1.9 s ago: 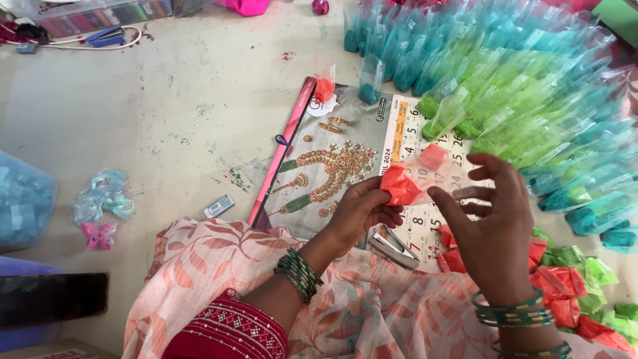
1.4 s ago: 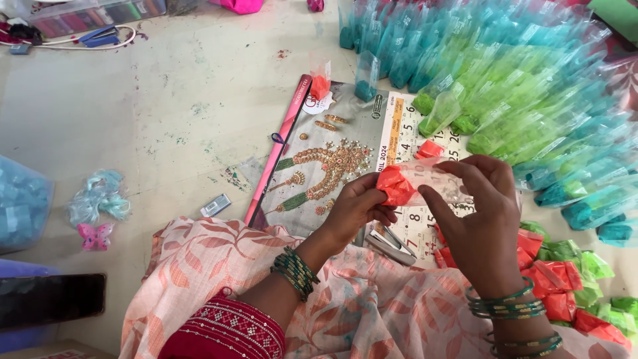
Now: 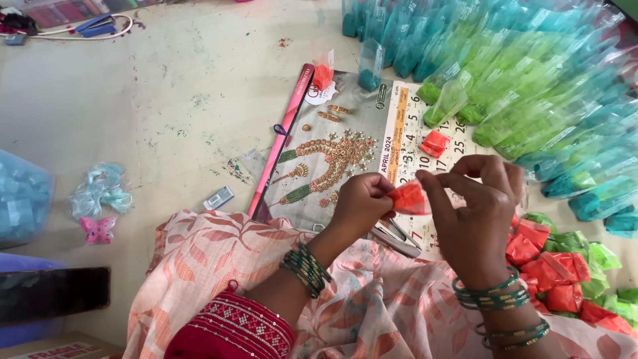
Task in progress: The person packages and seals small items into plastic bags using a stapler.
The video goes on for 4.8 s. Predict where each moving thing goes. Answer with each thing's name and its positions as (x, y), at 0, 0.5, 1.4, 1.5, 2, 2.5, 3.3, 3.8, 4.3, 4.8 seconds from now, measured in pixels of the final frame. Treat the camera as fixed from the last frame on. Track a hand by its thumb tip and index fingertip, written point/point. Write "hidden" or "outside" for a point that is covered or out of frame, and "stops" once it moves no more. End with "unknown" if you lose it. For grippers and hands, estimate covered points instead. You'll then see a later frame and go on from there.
clear plastic bag of orange-red powder: (411, 197) (413, 204) (426, 179) (427, 173) (424, 155) (430, 173) (423, 180) (429, 175) (425, 185) (422, 194)
left hand: (391, 200)/(393, 196) (394, 195)/(398, 200) (401, 195)/(395, 179) (404, 196)/(396, 180) (404, 191)/(401, 168) (408, 205)/(401, 183) (404, 210)/(408, 192) (411, 210)/(410, 190) (420, 213)/(414, 190) (414, 205)/(412, 191)
right hand: (422, 179)/(433, 177) (435, 201)/(438, 188) (416, 200)/(416, 188) (418, 195)/(424, 170) (422, 207)/(426, 176) (426, 210)/(429, 188) (430, 215)/(429, 199) (443, 203)/(445, 190) (441, 208)/(439, 195) (438, 210)/(435, 197)

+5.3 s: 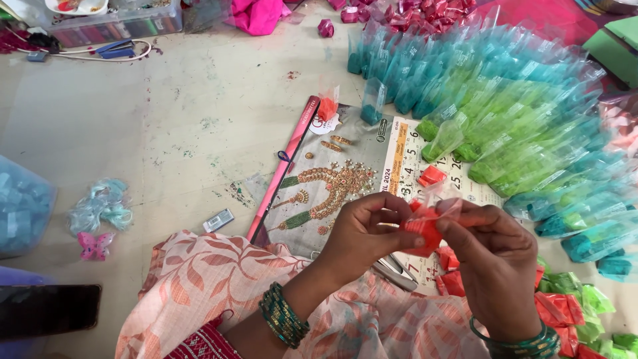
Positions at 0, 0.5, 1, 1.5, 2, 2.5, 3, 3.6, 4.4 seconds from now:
clear plastic bag of orange-red powder: (425, 227) (421, 229) (411, 237) (400, 242) (408, 237) (411, 247) (416, 238) (426, 283) outside
left hand: (416, 240)/(409, 221) (413, 240)/(397, 227) (411, 235)/(400, 224) (403, 236)/(397, 226) (412, 239)/(408, 236) (408, 232)/(398, 225) (414, 234)/(412, 197) (429, 247)/(446, 257) (481, 334)/(496, 347)
right hand: (450, 228)/(453, 221) (441, 235)/(444, 224) (446, 230)/(448, 209) (427, 258)/(429, 229) (426, 223)/(436, 212) (424, 270)/(422, 219) (406, 264)/(406, 235) (511, 310)/(506, 255) outside

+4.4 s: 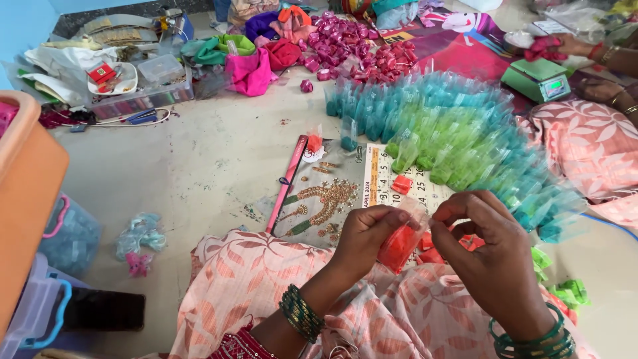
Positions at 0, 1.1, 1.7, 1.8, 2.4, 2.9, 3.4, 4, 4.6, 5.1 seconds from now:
clear plastic bag of orange-red powder: (400, 242) (388, 223) (398, 236) (400, 237) (405, 232) (398, 237) (389, 230) (381, 224) (382, 223) (389, 215)
left hand: (403, 214)/(415, 225) (378, 193)/(395, 195) (389, 202)/(406, 206) (393, 203)/(410, 205) (399, 210)/(403, 208) (394, 211)/(398, 205) (379, 199)/(387, 192) (375, 199)/(384, 198) (377, 199)/(387, 194) (381, 206)/(390, 201)
right hand: (437, 226)/(441, 219) (391, 243)/(399, 223) (411, 226)/(413, 215) (414, 225)/(416, 215) (424, 211)/(430, 211) (417, 211)/(413, 204) (410, 204)/(402, 196) (402, 205)/(395, 198) (402, 207)/(400, 192) (407, 208)/(407, 198)

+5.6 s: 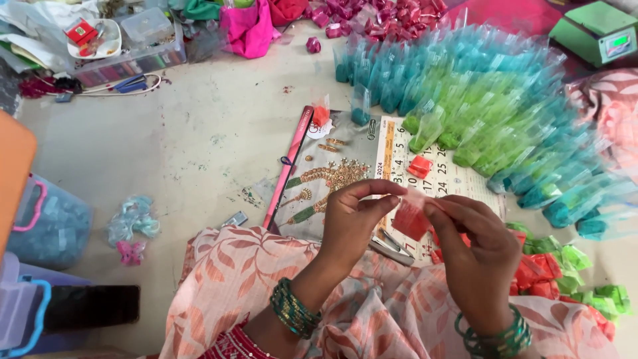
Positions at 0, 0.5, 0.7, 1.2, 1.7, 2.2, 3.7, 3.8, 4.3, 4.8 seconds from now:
clear plastic bag of orange-red powder: (413, 217) (410, 234) (407, 201) (379, 205) (392, 204) (397, 197) (389, 206) (391, 199) (387, 203) (391, 198)
left hand: (394, 200)/(402, 189) (384, 189)/(392, 176) (377, 160)/(382, 148) (358, 175)/(362, 168) (361, 176)/(367, 171) (365, 179)/(370, 174) (368, 186)/(373, 182) (368, 189)/(374, 185) (368, 195)/(373, 191) (371, 204)/(373, 194)
right hand: (433, 211)/(435, 200) (424, 211)/(422, 207) (420, 192)/(422, 189) (390, 197)/(392, 197) (404, 199)/(407, 199) (409, 192)/(410, 191) (406, 200)/(407, 204) (405, 195)/(406, 199) (404, 204)/(405, 208) (403, 195)/(402, 195)

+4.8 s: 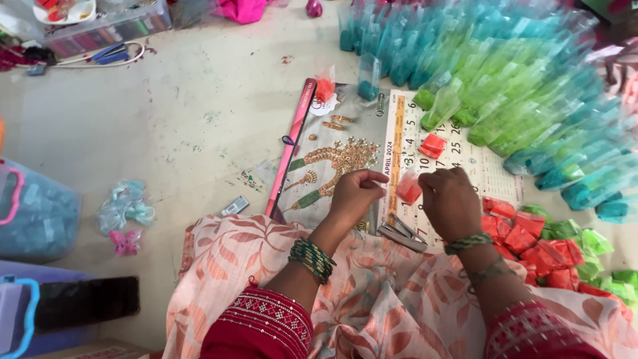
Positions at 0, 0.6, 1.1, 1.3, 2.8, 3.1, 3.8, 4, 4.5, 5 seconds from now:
clear plastic bag of orange-red powder: (409, 187) (426, 183) (423, 181) (423, 181) (417, 214) (418, 213) (415, 210) (415, 207) (419, 214) (417, 218)
left hand: (385, 193)/(387, 181) (429, 203)/(406, 168) (412, 176)/(409, 176) (410, 175)/(406, 175) (404, 182)/(414, 182) (413, 179)/(420, 163) (420, 181)/(424, 167) (418, 179)/(423, 172) (411, 180)/(422, 173) (415, 184)/(420, 179)
right hand: (423, 184)/(421, 184) (479, 162)/(472, 154) (455, 193)/(459, 151) (440, 197)/(441, 163) (464, 189)/(444, 186) (446, 187)/(446, 168) (442, 187)/(435, 169) (446, 187)/(432, 170) (450, 187)/(438, 175) (452, 195)/(435, 193)

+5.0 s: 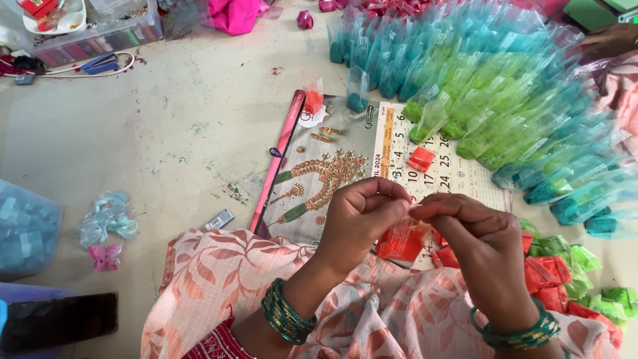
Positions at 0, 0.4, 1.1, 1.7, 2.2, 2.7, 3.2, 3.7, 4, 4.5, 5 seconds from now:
clear plastic bag of orange-red powder: (403, 239) (405, 223) (407, 239) (401, 241) (409, 235) (398, 239) (400, 233) (411, 227) (412, 228) (399, 234) (402, 231)
left hand: (402, 205)/(406, 199) (401, 204)/(410, 195) (400, 202)/(413, 193) (401, 208)/(407, 196) (405, 208)/(413, 199) (391, 205)/(401, 211) (400, 204)/(407, 203) (399, 202)/(407, 202) (407, 209)/(412, 208) (389, 202)/(398, 210) (396, 204)/(400, 205)
right hand: (439, 217)/(421, 214) (432, 212)/(419, 199) (434, 215)/(431, 200) (435, 224)/(414, 219) (436, 211)/(434, 196) (425, 228)/(413, 214) (429, 224)/(417, 207) (438, 210)/(436, 197) (436, 210)/(435, 198) (427, 227)/(416, 212) (425, 232)/(412, 213)

